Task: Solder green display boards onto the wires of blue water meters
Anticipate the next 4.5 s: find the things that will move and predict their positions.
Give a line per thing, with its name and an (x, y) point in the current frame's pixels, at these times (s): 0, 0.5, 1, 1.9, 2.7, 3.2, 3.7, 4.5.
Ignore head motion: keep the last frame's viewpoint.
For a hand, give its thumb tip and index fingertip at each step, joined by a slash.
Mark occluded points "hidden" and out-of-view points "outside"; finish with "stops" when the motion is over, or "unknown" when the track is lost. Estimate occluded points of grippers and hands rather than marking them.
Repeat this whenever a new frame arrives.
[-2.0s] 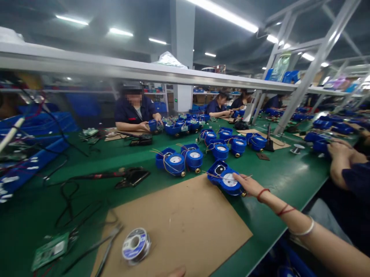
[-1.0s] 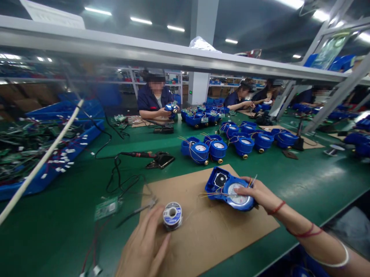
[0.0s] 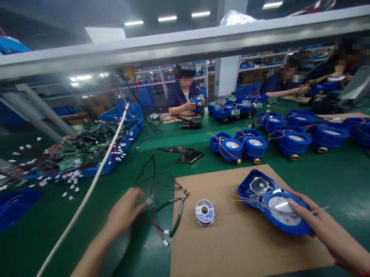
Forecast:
blue water meter: (274, 202) (273, 203) (269, 203) (259, 207) stops
green display board: (146, 200) (172, 205) (207, 212) (209, 210) (211, 201) (215, 211) (211, 214) hidden
right hand: (289, 198)/(283, 191) (290, 199)/(281, 187) (304, 206)/(320, 189) (251, 222)/(237, 212) (271, 252)/(250, 238) (243, 223)/(232, 220) (227, 211)/(220, 209) (232, 208)/(227, 204)

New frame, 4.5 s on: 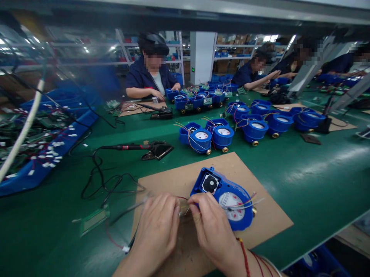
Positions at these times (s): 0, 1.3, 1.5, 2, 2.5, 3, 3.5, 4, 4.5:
green display board: hidden (167, 216) (165, 213) (169, 207) (170, 216) (166, 210) stops
left hand: (178, 210)/(179, 214) (161, 229)/(168, 216) (162, 234)/(166, 211) (170, 215)/(175, 210) (171, 209)/(178, 207) (163, 199)/(169, 196) (168, 212)/(173, 206) (169, 212)/(172, 211) (183, 194)/(182, 194)
right hand: (193, 210)/(189, 206) (184, 210)/(179, 213) (184, 209)/(178, 212) (184, 209)/(178, 213) (184, 209)/(181, 212) (186, 209)/(183, 211) (181, 211)/(176, 214) (182, 211)/(177, 214) (216, 200)/(215, 195)

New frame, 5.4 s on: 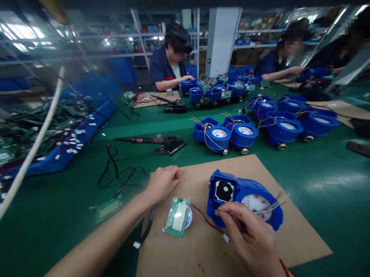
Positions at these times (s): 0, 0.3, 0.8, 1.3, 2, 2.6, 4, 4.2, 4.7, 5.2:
blue water meter: (244, 200) (234, 200) stops
green display board: (177, 217) (177, 217) (179, 218) (184, 220) (187, 216) (187, 217) (177, 217) stops
black and red soldering iron: (142, 141) (142, 141) (142, 141) (142, 141) (142, 141) (142, 141) (142, 141) (142, 141) (118, 163) (125, 178)
left hand: (179, 180)/(177, 179) (175, 174)/(172, 164) (189, 209)/(191, 209) (190, 211)/(192, 213) (186, 219)/(190, 219) (184, 218)/(193, 222) (156, 146)/(146, 145) (160, 141)/(154, 140) (142, 153)/(132, 151) unknown
right hand: (224, 216)/(220, 213) (204, 212)/(198, 210) (202, 212)/(196, 212) (210, 215)/(203, 212) (202, 221)/(196, 220) (201, 222)/(195, 222) (196, 221)/(190, 219) (197, 220)/(192, 218) (197, 217)/(191, 214) (197, 217)/(192, 213)

